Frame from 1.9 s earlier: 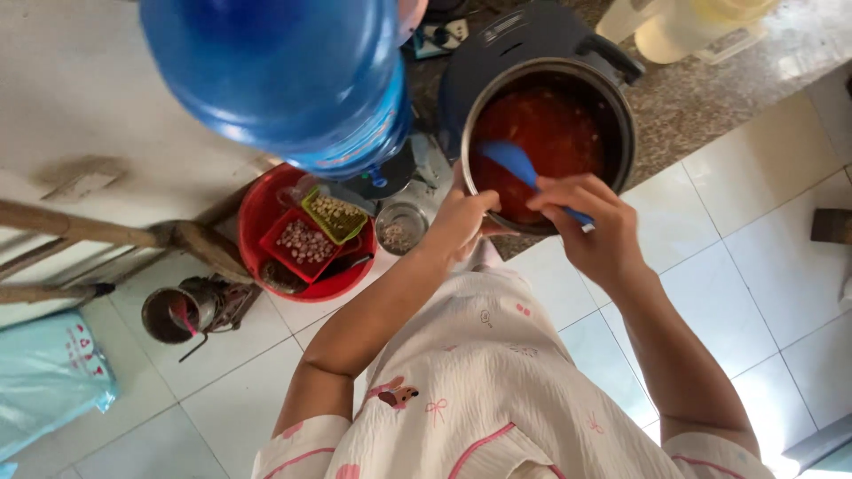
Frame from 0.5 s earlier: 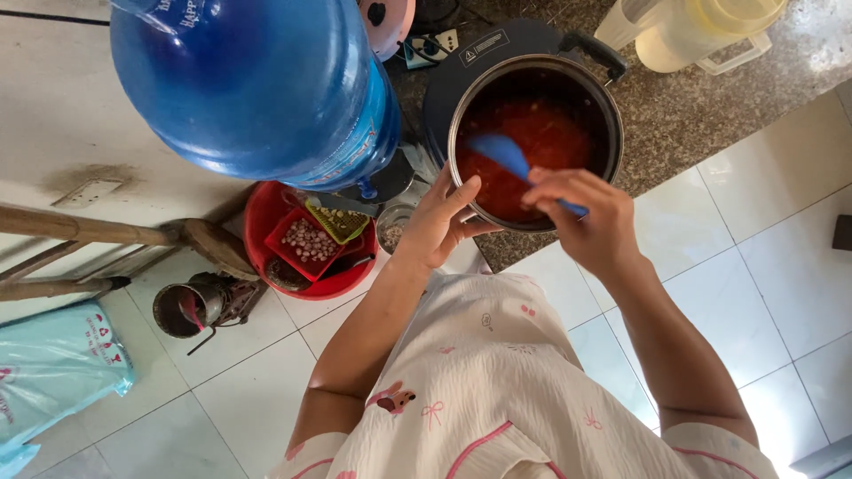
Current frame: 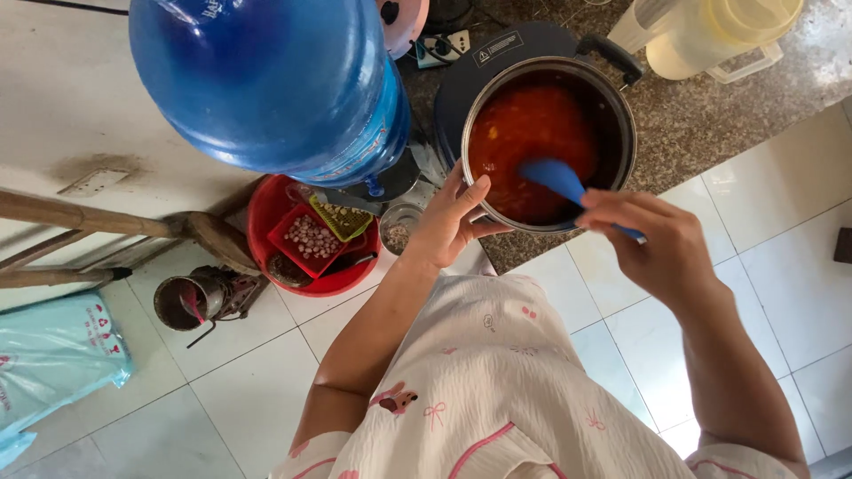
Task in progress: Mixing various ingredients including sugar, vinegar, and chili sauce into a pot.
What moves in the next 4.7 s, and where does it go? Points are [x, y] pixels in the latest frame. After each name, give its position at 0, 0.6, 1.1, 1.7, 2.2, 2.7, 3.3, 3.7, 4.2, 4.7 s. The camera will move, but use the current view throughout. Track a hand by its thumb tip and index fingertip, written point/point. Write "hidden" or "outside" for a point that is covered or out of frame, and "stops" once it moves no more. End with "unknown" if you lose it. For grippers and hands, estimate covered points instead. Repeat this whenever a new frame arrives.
blue plastic ladle: [578, 193] [608, 189] [544, 219] [546, 158] [574, 208] [615, 167] [542, 216] [606, 161] [548, 223] [571, 146]
right hand: [589, 224]/[582, 219] [619, 190]/[617, 195] [563, 234]/[559, 235] [570, 175]/[565, 174] [581, 235]/[576, 230] [616, 178]/[609, 177] [558, 234]/[555, 233] [612, 174]/[605, 172] [565, 238]/[562, 234] [584, 179]/[579, 176]

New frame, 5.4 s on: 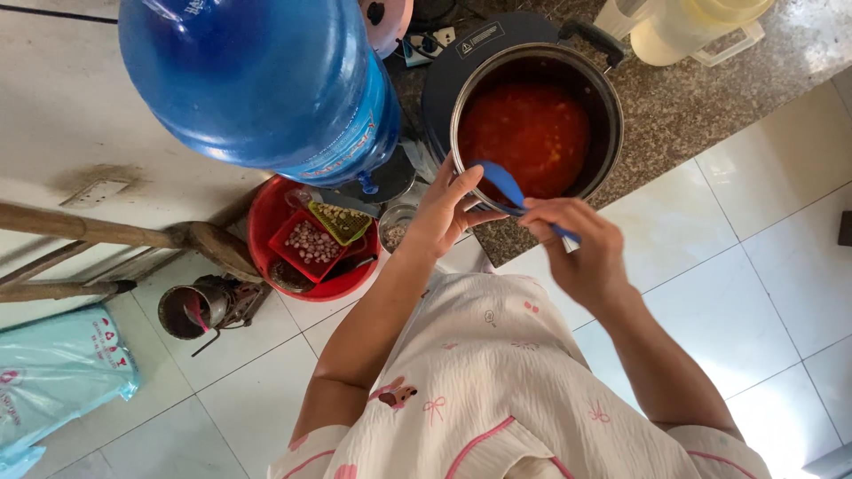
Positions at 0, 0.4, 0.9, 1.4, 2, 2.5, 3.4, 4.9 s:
metal pot with black handles: [537, 130] [537, 131] [538, 131] [537, 131] [537, 131] [538, 132] [559, 164] hidden
blue plastic ladle: [520, 202] [596, 148] [527, 202] [542, 143] [548, 203] [589, 161] [647, 242] hidden
left hand: [474, 171]/[473, 145] [475, 173]/[471, 143] [475, 172]/[473, 143] [475, 173]/[470, 146] [475, 172]/[471, 143] [476, 173]/[471, 143] [494, 215]/[496, 196] unknown
right hand: [537, 220]/[534, 217] [604, 161]/[599, 159] [542, 223]/[540, 215] [556, 174]/[554, 171] [566, 206]/[567, 206] [599, 177]/[593, 178] [641, 284]/[647, 277] unknown

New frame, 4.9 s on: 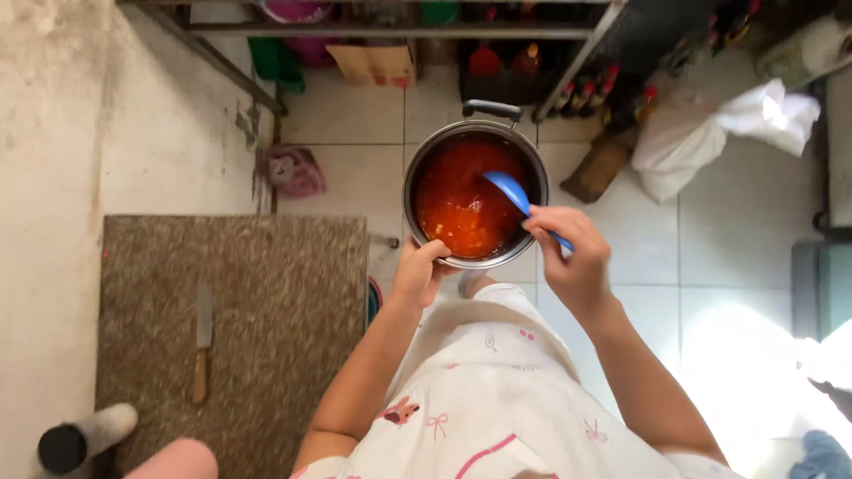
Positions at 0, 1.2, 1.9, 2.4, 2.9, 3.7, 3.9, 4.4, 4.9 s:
metal pot with black handles: [475, 194] outside outside outside outside outside stops
blue plastic ladle: [524, 206] outside outside outside outside outside outside outside outside
left hand: [444, 246]/[437, 217] outside outside outside outside outside stops
right hand: [533, 223]/[531, 220] outside outside outside outside outside outside outside outside

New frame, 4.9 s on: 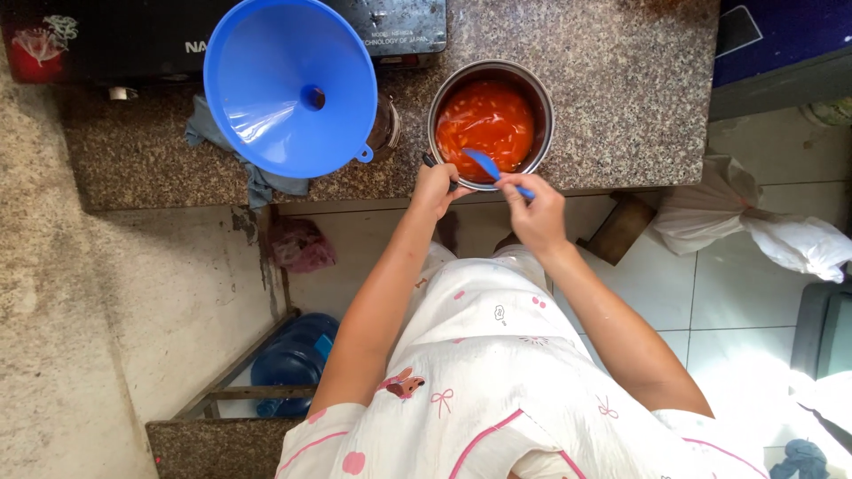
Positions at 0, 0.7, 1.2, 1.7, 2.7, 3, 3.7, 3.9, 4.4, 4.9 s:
blue plastic ladle: [497, 173] [511, 124] [506, 182] [518, 117] [529, 131] [475, 142] [499, 124] [529, 127] [474, 172] [516, 118]
left hand: [455, 174]/[460, 158] [456, 175]/[461, 162] [456, 175]/[460, 159] [454, 176]/[456, 151] [455, 174]/[460, 157] [457, 175]/[462, 159] [457, 174]/[461, 155] [455, 175]/[446, 141] [455, 176]/[444, 140] [456, 176]/[439, 137]
right hand: [508, 182]/[505, 181] [519, 143]/[515, 139] [516, 195]/[512, 192] [523, 146]/[517, 140] [534, 149]/[530, 146] [494, 160]/[489, 155] [516, 149]/[507, 144] [528, 143]/[524, 140] [488, 185]/[483, 181] [521, 137]/[518, 136]

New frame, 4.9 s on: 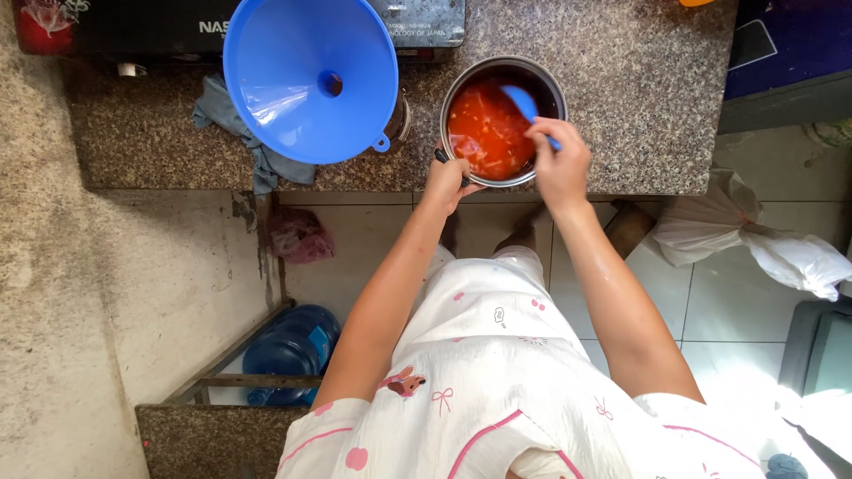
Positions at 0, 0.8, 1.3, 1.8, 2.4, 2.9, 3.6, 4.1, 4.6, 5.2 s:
blue plastic ladle: [532, 116] [509, 145] [535, 151] [514, 162] [486, 149] [513, 146] [505, 170] [551, 129] [491, 163] [514, 119]
left hand: [466, 172]/[451, 132] [467, 170]/[454, 131] [467, 171]/[452, 131] [468, 169]/[464, 139] [468, 170]/[467, 143] [469, 169]/[464, 138] [467, 172]/[458, 137] [468, 171]/[456, 134] [468, 169]/[466, 146] [469, 168]/[468, 144]
right hand: [536, 136]/[533, 134] [526, 172]/[515, 168] [539, 157]/[536, 157] [523, 177]/[520, 174] [505, 163]/[499, 159] [528, 171]/[519, 167] [515, 176]/[511, 176] [555, 141]/[552, 140] [507, 177]/[501, 174] [530, 146]/[520, 141]

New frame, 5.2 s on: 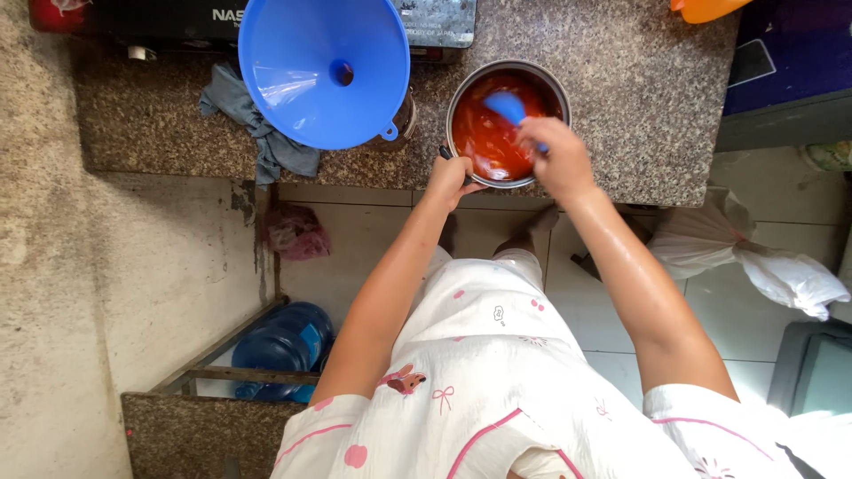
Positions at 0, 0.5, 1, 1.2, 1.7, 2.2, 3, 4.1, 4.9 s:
metal pot with black handles: [509, 124] [511, 124] [509, 125] [509, 123] [509, 123] [509, 122] [520, 126] [524, 129] [524, 132]
blue plastic ladle: [519, 120] [519, 167] [550, 137] [534, 119] [515, 180] [539, 116] [532, 125] [562, 175] [553, 125]
left hand: [472, 168]/[472, 145] [471, 171]/[469, 145] [470, 169]/[470, 149] [472, 170]/[474, 151] [471, 169]/[471, 146] [471, 170]/[467, 139] [484, 176]/[469, 125] [483, 174]/[457, 131] [486, 177]/[459, 134]
right hand: [534, 147]/[524, 142] [528, 173]/[523, 174] [550, 153]/[548, 150] [537, 138]/[534, 135] [523, 196]/[516, 193] [541, 145]/[535, 138] [540, 147]/[538, 138] [571, 174]/[565, 173] [572, 142]/[567, 134]

